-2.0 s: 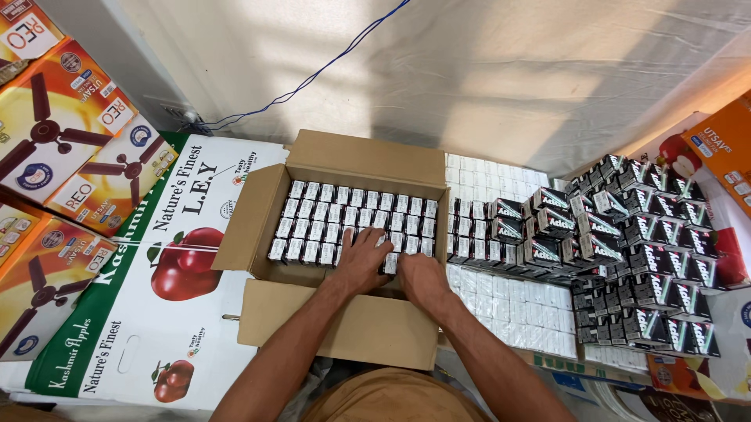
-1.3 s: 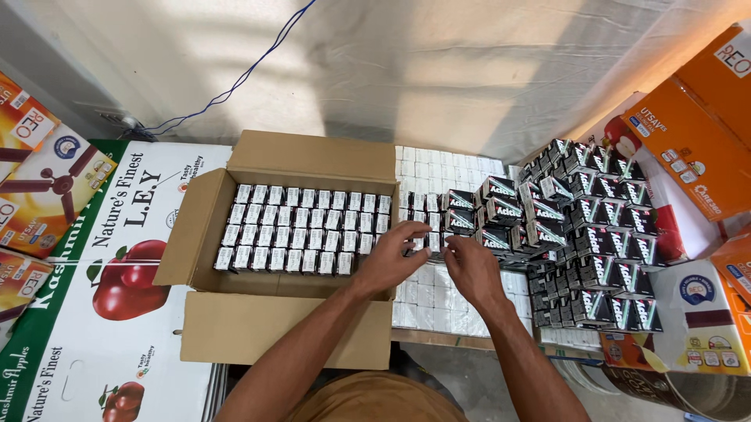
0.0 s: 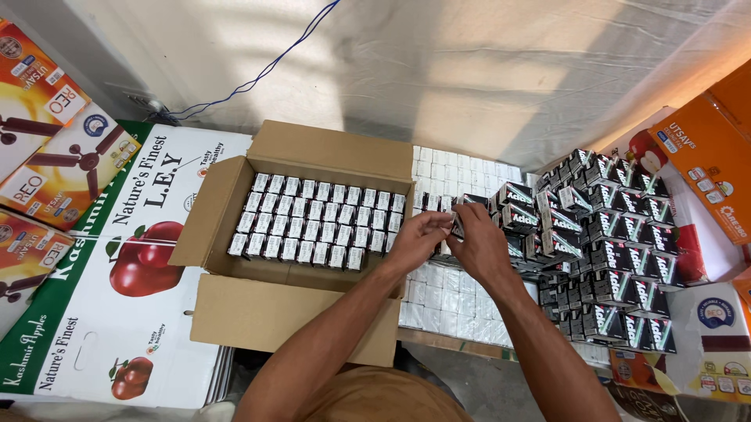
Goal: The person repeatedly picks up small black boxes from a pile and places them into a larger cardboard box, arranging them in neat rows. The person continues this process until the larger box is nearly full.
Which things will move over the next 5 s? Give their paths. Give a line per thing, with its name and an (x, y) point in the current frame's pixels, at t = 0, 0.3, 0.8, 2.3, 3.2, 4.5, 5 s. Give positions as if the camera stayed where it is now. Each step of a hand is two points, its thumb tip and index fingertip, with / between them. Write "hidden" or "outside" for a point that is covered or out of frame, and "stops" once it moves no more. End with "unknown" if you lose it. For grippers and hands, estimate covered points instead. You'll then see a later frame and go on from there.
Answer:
small black box pack: (455, 227) (418, 225) (377, 251) (372, 260) stops
small black box pack: (474, 202) (474, 202) (474, 202) (474, 202) (458, 209) (410, 227) (390, 257)
left hand: (448, 231)/(453, 215) (409, 243)/(423, 202) (371, 266)/(375, 238) (369, 275)/(368, 240) (456, 197)/(449, 192) (401, 209)/(405, 205) (379, 221)/(387, 231)
right hand: (453, 237)/(453, 209) (417, 243)/(424, 210) (382, 266)/(379, 234) (384, 273)/(377, 248) (456, 214)/(457, 197) (398, 241)/(408, 208) (392, 276)/(386, 249)

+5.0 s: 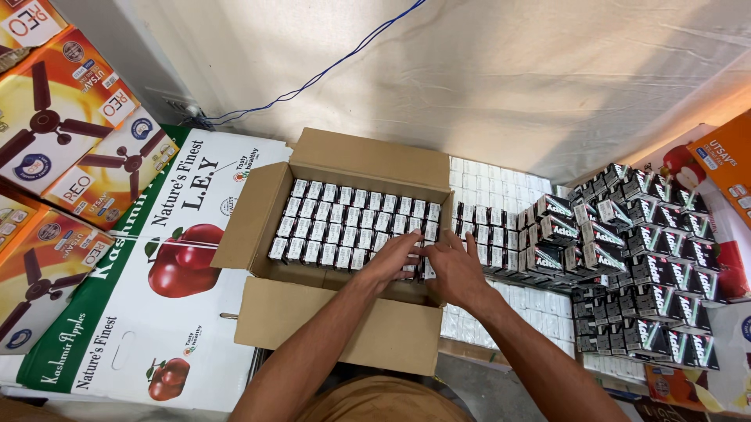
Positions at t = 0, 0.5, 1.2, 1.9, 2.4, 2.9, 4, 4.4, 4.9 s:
small black box pack: (604, 258) (604, 258) (604, 258) (605, 261) (600, 262) (505, 242) (280, 255) (277, 263) (277, 265)
left hand: (420, 229)/(424, 239) (415, 229)/(418, 240) (434, 233)/(444, 234) (557, 244)/(557, 243) (581, 257)/(574, 246) (485, 230)/(493, 226) (274, 260)/(275, 248) (263, 264)/(271, 254) (263, 267)/(271, 258)
right hand: (430, 283)/(424, 256) (425, 283)/(422, 254) (446, 262)/(448, 247) (587, 255)/(642, 235) (584, 269)/(644, 247) (495, 265)/(540, 224) (272, 255)/(287, 254) (267, 258)/(282, 261) (271, 264)/(285, 264)

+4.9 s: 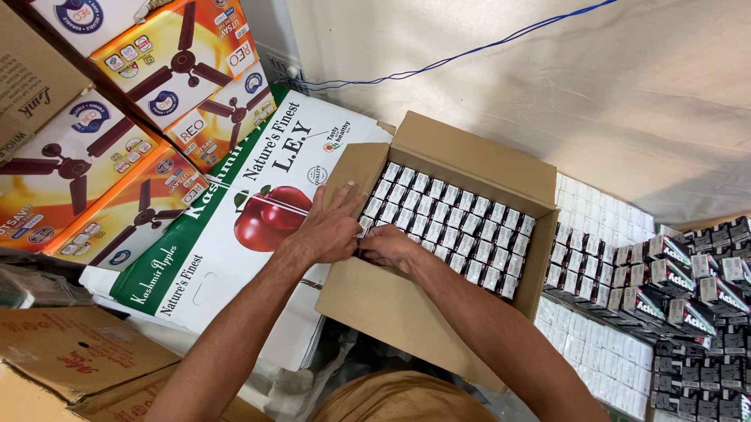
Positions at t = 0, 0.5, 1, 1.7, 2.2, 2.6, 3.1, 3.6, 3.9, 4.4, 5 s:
small black box pack: (730, 293) (730, 293) (730, 293) (730, 293) (730, 293) (731, 290) (684, 279) (492, 262) (416, 249) (377, 246) (373, 250)
left hand: (351, 245)/(356, 237) (350, 248)/(352, 246) (353, 249)/(356, 244) (517, 272)/(530, 262) (637, 301)/(643, 288) (734, 291)/(717, 281) (685, 305)/(692, 254) (484, 279)/(493, 245) (407, 268)/(417, 237) (367, 244)/(372, 243) (363, 251)/(363, 253)
right hand: (352, 242)/(364, 245) (355, 251)/(362, 255) (359, 252)/(363, 260) (550, 279)/(544, 269) (707, 314)/(727, 305) (716, 294)/outside (690, 289)/(708, 273) (494, 260)/(490, 246) (414, 250)/(422, 240) (375, 243)/(386, 249) (373, 255)/(376, 262)

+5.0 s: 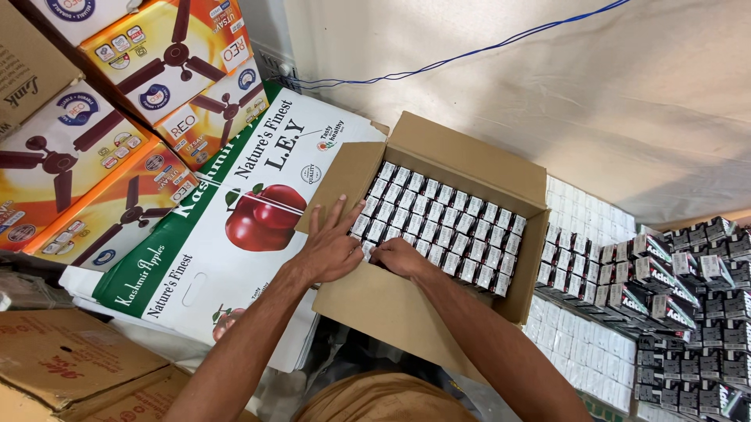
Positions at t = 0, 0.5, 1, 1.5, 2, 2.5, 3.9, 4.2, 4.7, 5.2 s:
small black box pack: (669, 311) (669, 311) (669, 311) (669, 311) (675, 315) (686, 318) (385, 244) (387, 251) (381, 256) (383, 260)
left hand: (358, 252)/(358, 254) (360, 253)/(366, 246) (449, 250)/(464, 233) (599, 314)/(605, 298) (658, 303)/(639, 292) (653, 305)/(644, 289) (380, 256)/(390, 232) (379, 263)/(392, 240) (376, 267)/(387, 251) (387, 249)/(392, 243)
right hand: (368, 256)/(370, 263) (380, 261)/(375, 270) (485, 266)/(479, 257) (634, 319)/(631, 316) (656, 313)/(708, 315) (670, 321)/(734, 317) (390, 249)/(390, 246) (389, 258)/(390, 262) (380, 265)/(384, 271) (393, 265)/(394, 268)

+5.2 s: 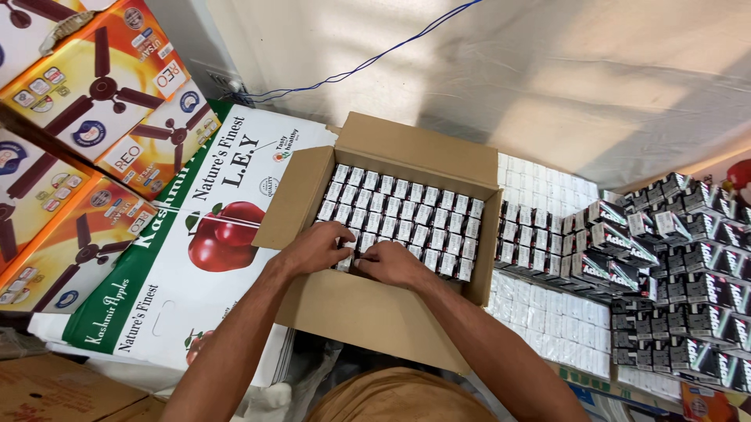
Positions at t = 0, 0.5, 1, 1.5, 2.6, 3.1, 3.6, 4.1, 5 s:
small black box pack: (610, 239) (610, 239) (610, 239) (611, 240) (456, 245) (368, 250) (363, 254) (361, 259) (362, 262)
left hand: (347, 248)/(353, 242) (431, 244)/(437, 242) (562, 248)/(566, 249) (598, 218)/(575, 225) (448, 263)/(456, 226) (362, 268)/(367, 237) (354, 269)/(365, 247) (350, 256)/(360, 246) (390, 238)/(398, 228)
right hand: (357, 264)/(361, 266) (482, 254)/(479, 261) (592, 259)/(598, 251) (598, 245)/(643, 222) (457, 269)/(467, 238) (369, 273)/(371, 248) (366, 264)/(367, 271) (365, 265)/(369, 271) (424, 260)/(418, 253)

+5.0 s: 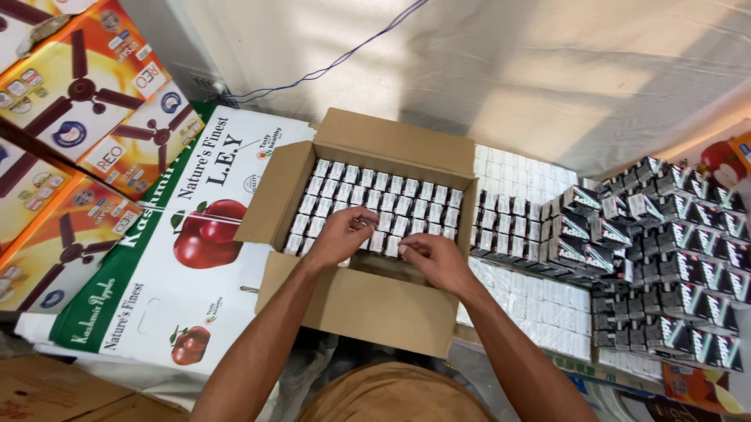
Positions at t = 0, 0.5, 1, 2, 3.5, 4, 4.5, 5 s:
small black box pack: (609, 233) (609, 233) (611, 234) (552, 230) (361, 258) (361, 261) (360, 262) hidden
left hand: (369, 229)/(378, 219) (488, 256)/(496, 248) (596, 242)/(580, 226) (557, 244)/(566, 208) (355, 256)/(362, 239) (351, 252)/(357, 237) (351, 249)/(355, 237) (411, 238)/(420, 231)
right hand: (403, 249)/(397, 243) (522, 257)/(520, 252) (612, 245)/(648, 233) (554, 243)/(589, 221) (363, 262)/(373, 264) (364, 265)/(376, 265) (364, 253)/(375, 259) (441, 266)/(441, 255)

